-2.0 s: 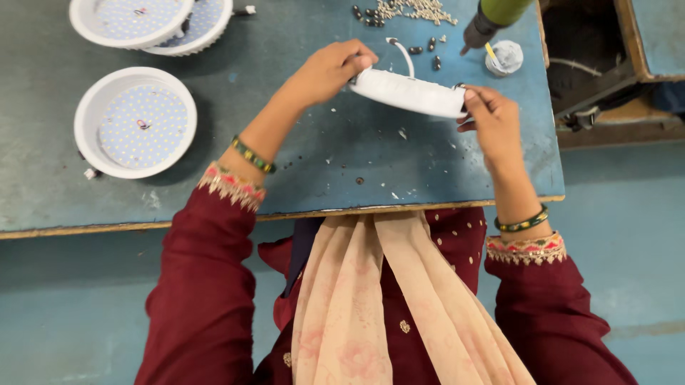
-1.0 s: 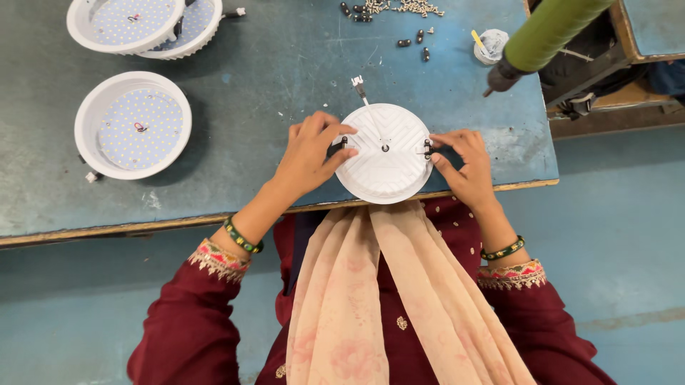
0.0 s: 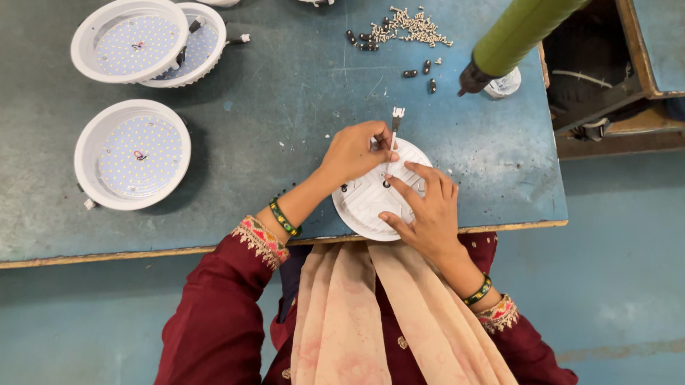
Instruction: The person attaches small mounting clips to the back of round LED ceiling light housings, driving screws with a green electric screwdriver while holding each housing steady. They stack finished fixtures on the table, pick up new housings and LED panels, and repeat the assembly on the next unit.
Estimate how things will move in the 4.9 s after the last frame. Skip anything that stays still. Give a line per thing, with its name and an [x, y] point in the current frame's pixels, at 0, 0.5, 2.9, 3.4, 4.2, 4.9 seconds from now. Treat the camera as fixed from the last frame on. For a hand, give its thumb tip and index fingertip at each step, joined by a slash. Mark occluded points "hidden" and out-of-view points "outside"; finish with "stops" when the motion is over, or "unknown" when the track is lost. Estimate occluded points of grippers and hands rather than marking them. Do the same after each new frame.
green electric screwdriver: [514, 37] [514, 37] [512, 95] [489, 102] [489, 102] [503, 101]
small black cable clip: [410, 74] [410, 74] [386, 175] [390, 175] stops
left hand: [396, 157]/[388, 146] [403, 75]/[402, 71] [381, 172]/[387, 169] [383, 175]/[388, 172] [386, 178]/[384, 174] [390, 179]/[385, 173]
right hand: [378, 213]/[390, 179] [379, 208]/[389, 177] [642, 95]/[546, 91] [590, 114]/[471, 99] [547, 119]/[443, 107] [527, 112]/[430, 116]

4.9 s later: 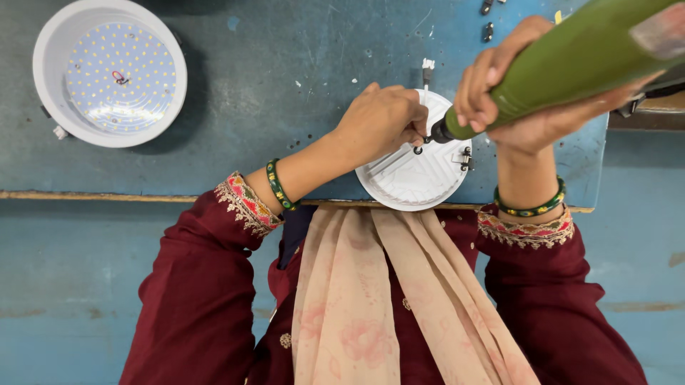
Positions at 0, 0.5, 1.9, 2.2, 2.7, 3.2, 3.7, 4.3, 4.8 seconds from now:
green electric screwdriver: [573, 66] [594, 96] [552, 88] [549, 94] [557, 86] [586, 95] [574, 95] [552, 101] [568, 96]
left hand: [419, 142]/[414, 135] [416, 154]/[433, 125] [409, 189]/[419, 125] [413, 192]/[420, 122] [411, 188]/[425, 136] [416, 186]/[435, 138] [417, 184]/[431, 139] stops
right hand: [648, 102]/[499, 80] [673, 150]/[525, 101] [666, 130]/[530, 78] [666, 130]/[515, 90] [643, 137]/[518, 85] [666, 152]/[540, 89] [660, 142]/[521, 94] [639, 142]/[501, 103] [675, 140]/[547, 81]

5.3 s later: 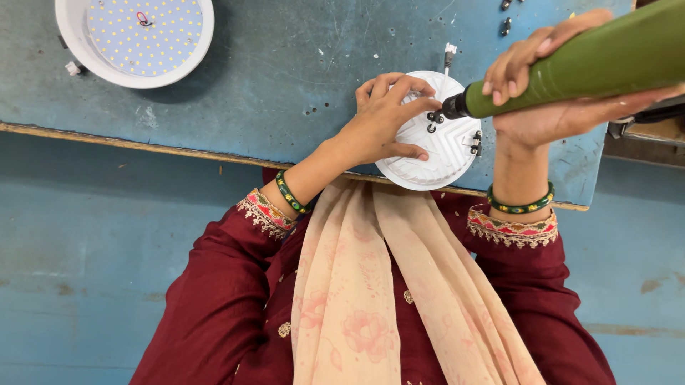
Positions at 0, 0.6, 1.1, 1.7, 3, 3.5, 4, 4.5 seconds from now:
green electric screwdriver: [578, 66] [562, 70] [559, 64] [556, 64] [552, 73] [548, 74] [567, 64] [671, 76]
left hand: [422, 163]/[436, 113] [422, 164]/[434, 113] [421, 164]/[435, 108] [422, 167]/[433, 110] [423, 169]/[434, 113] [424, 169]/[436, 113] [430, 163]/[435, 104] [412, 182]/[428, 149]
right hand: [661, 109]/[549, 59] [649, 115]/[537, 62] [637, 113]/[523, 61] [641, 103]/[510, 68] [644, 113]/[515, 72] [641, 116]/[514, 71] [653, 109]/[529, 66] [631, 133]/[589, 93]

